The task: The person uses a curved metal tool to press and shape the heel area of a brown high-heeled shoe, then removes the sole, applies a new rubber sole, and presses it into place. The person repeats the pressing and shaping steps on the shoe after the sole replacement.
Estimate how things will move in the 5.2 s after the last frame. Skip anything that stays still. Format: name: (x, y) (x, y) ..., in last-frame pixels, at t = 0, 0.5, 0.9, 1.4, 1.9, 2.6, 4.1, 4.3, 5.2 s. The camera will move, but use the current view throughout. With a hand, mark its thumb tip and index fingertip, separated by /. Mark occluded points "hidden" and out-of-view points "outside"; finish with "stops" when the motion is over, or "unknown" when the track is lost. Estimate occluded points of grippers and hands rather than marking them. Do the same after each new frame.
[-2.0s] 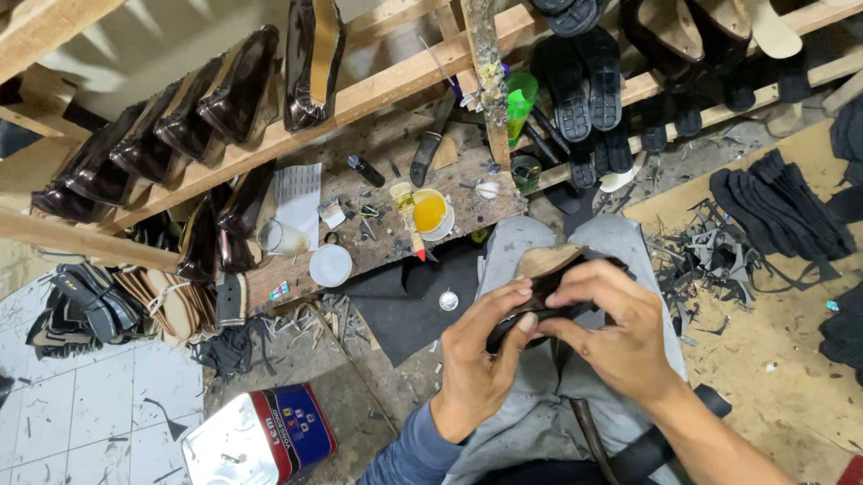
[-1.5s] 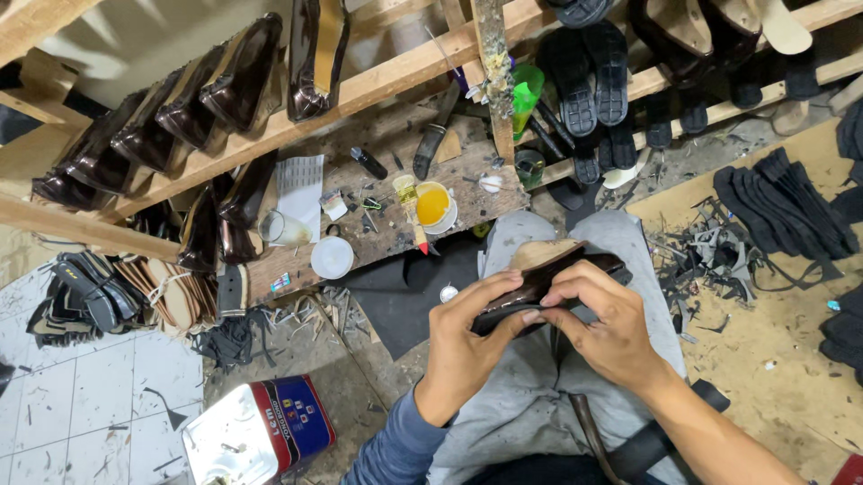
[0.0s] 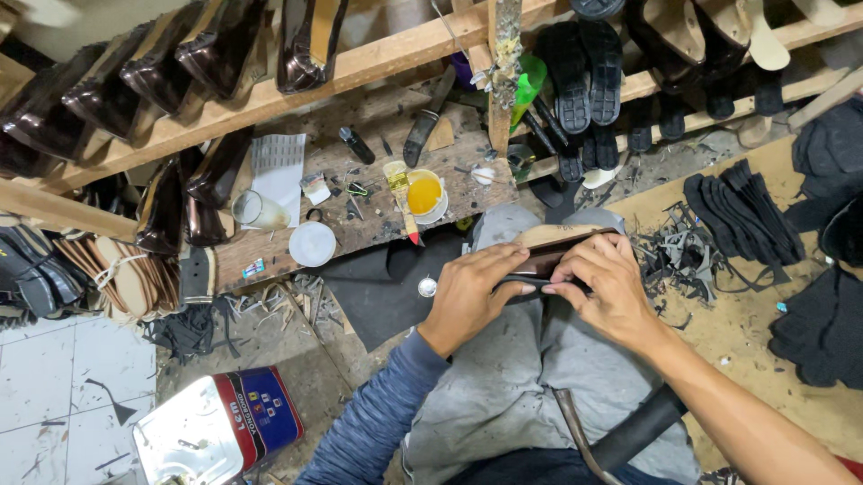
glossy brown shoe with black sole on a wooden last: (546, 263) (551, 264) (557, 264) (563, 265) (571, 259) (567, 259) (554, 262) (553, 263) (527, 265)
left hand: (526, 290)/(522, 254) (530, 286)/(533, 252) (565, 295)/(556, 269) (577, 289)/(557, 274) (579, 280)/(561, 270) (579, 279)/(560, 269) (559, 282)/(544, 265) (555, 285)/(541, 251) (510, 281)/(505, 248)
right hand: (548, 291)/(560, 279) (562, 295)/(570, 240) (604, 291)/(610, 260) (603, 290)/(614, 262) (602, 287)/(608, 241) (597, 283)/(596, 243) (576, 279)/(598, 245) (576, 282)/(583, 243) (540, 293)/(540, 245)

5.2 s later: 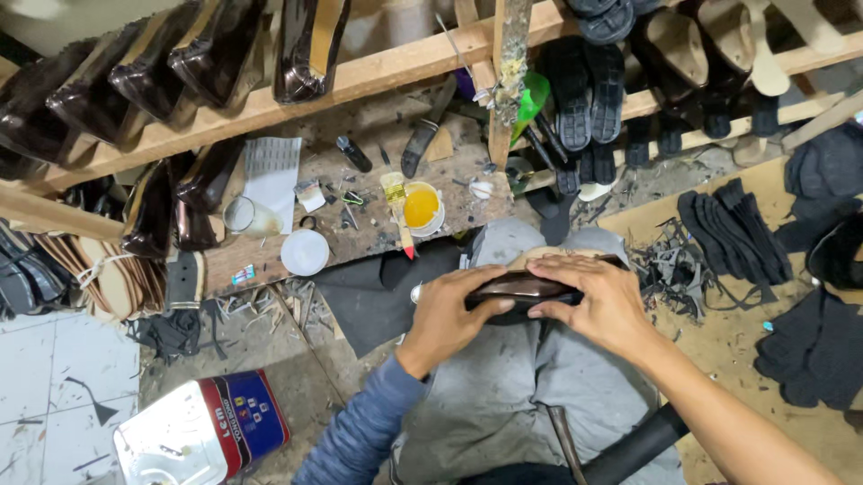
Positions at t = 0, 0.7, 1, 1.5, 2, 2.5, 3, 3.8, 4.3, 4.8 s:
glossy brown shoe with black sole on a wooden last: (523, 287) (545, 296) (544, 289) (539, 288) (543, 285) (517, 245) (504, 232) (500, 223) (487, 227) (498, 252)
left hand: (505, 303)/(501, 269) (487, 312)/(481, 276) (487, 305)/(485, 272) (481, 307)/(480, 275) (472, 285)/(469, 252) (462, 228)/(494, 205) (445, 206)/(499, 188) (432, 219)/(497, 194) (426, 214)/(498, 193) (443, 223)/(495, 210)
right hand: (535, 315)/(536, 267) (595, 323)/(599, 269) (593, 313)/(600, 270) (614, 317)/(610, 277) (611, 328)/(608, 254) (532, 364)/(551, 310) (519, 359)/(548, 296) (514, 366)/(548, 306) (511, 370)/(541, 307) (507, 352)/(546, 290)

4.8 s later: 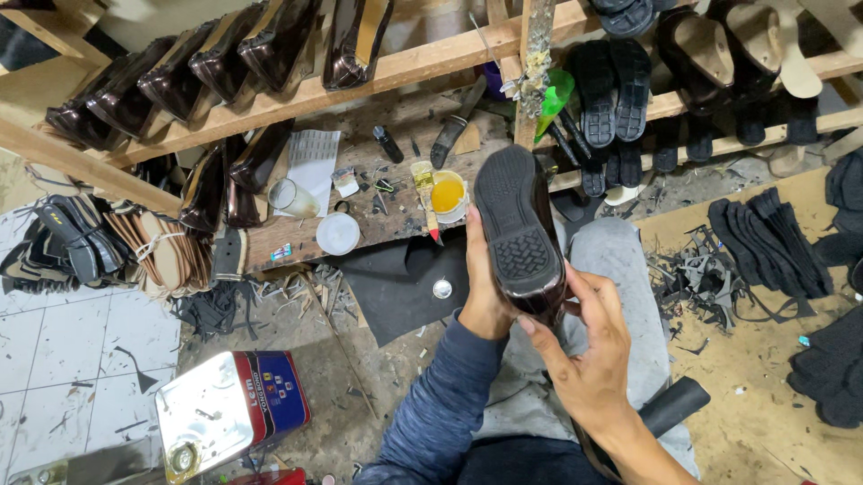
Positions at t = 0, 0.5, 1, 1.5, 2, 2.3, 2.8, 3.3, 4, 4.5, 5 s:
glossy brown shoe with black sole on a wooden last: (519, 232) (521, 234) (525, 230) (623, 174) (599, 195) (593, 197) (596, 187) (522, 302) (547, 357) (559, 366) (553, 377)
curved metal cobbler's hammer with black handle: (650, 419) (650, 419) (650, 419) (650, 419) (650, 419) (650, 419) (650, 419) (650, 419) (620, 452) (716, 445) (661, 385)
left hand: (469, 207)/(518, 197) (469, 213)/(513, 199) (465, 216)/(504, 196) (533, 195)/(526, 133) (527, 219)/(521, 184) (521, 219)/(511, 184) (523, 206)/(511, 167) (445, 368)/(524, 175) (550, 287)/(546, 258) (581, 269)/(595, 283) (571, 260)/(594, 296)
right hand: (523, 318)/(562, 262) (528, 315)/(561, 265) (560, 309)/(566, 260) (729, 143)/(695, 130) (690, 142)/(653, 152) (682, 143)/(649, 156) (683, 122)/(657, 135) (595, 328)/(540, 320) (650, 466)/(648, 464) (660, 410)/(660, 387) (652, 368)/(632, 352)

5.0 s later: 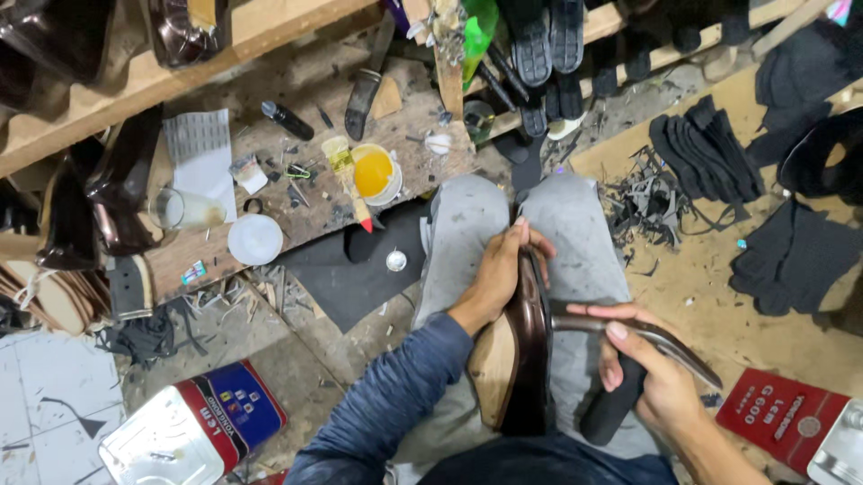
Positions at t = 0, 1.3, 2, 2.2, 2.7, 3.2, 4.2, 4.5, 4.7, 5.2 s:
glossy brown shoe with black sole on a wooden last: (519, 350) (531, 341) (531, 335) (536, 327) (537, 333) (534, 332) (570, 275) (562, 283) stops
curved metal cobbler's hammer with black handle: (631, 353) (656, 335) (647, 307) (631, 284) (633, 273) (628, 211) (749, 403) (727, 393) (743, 381) (720, 384)
left hand: (521, 221)/(550, 255) (525, 225)/(555, 263) (527, 222)/(558, 262) (528, 221)/(558, 260) (529, 224)/(559, 260) (530, 219)/(552, 247) (605, 200)/(637, 237) (608, 211)/(635, 256) (607, 220)/(631, 264) (611, 227)/(632, 270)
right hand: (617, 328)/(595, 312) (609, 329)/(600, 315) (607, 295)/(597, 284) (601, 260)/(587, 258) (599, 261)/(590, 255) (581, 244)/(575, 237) (679, 361)/(677, 332) (677, 368)/(671, 333) (677, 364)/(668, 330) (676, 342)/(662, 310)

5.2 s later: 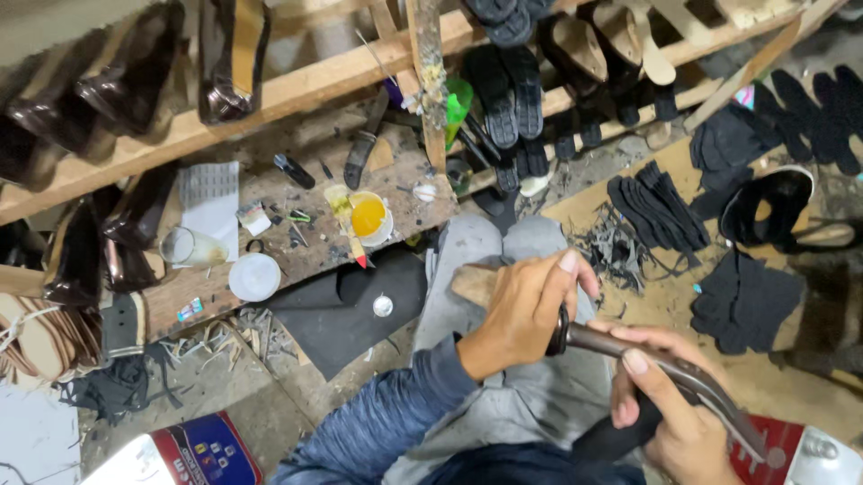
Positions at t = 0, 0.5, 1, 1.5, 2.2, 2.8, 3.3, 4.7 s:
glossy brown shoe with black sole on a wooden last: (533, 307) (520, 311) (490, 321) (515, 323) (524, 323) (526, 322) (526, 324) (537, 340)
curved metal cobbler's hammer with black handle: (658, 377) (685, 359) (597, 404) (652, 464) (666, 456) (660, 434) (652, 418) (623, 336)
left hand: (565, 254)/(586, 292) (561, 269)/(579, 296) (493, 311)/(448, 297) (530, 322)/(524, 325) (543, 342)/(519, 326) (547, 347)/(517, 322) (546, 357)/(510, 324) (550, 378)/(527, 337)
right hand: (626, 352)/(614, 327) (606, 348)/(596, 321) (586, 396)/(566, 371) (622, 451)/(610, 424) (624, 437)/(611, 421) (622, 412)/(605, 397) (621, 395)/(608, 385) (609, 313)/(590, 310)

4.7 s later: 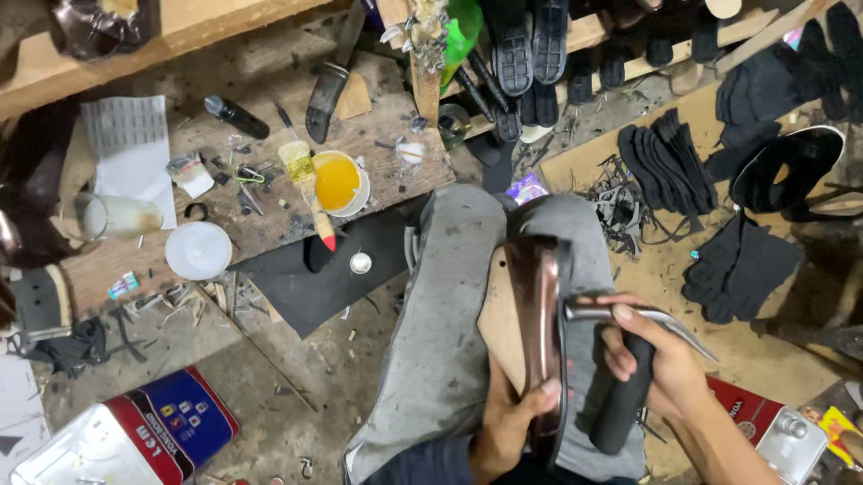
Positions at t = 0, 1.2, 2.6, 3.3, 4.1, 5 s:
glossy brown shoe with black sole on a wooden last: (534, 337) (511, 372) (512, 349) (534, 321) (537, 349) (519, 330)
curved metal cobbler's hammer with black handle: (634, 339) (628, 384) (635, 289) (653, 361) (648, 391) (610, 407)
left hand: (547, 385)/(523, 329) (521, 296)/(531, 280) (520, 295)/(528, 280) (536, 291)/(549, 285) (546, 344)/(547, 336) (511, 304)/(523, 292)
right hand: (621, 312)/(598, 304) (610, 365)/(587, 347) (592, 292)/(583, 284) (666, 347)/(638, 312) (665, 385)/(633, 348) (554, 403)/(546, 364)

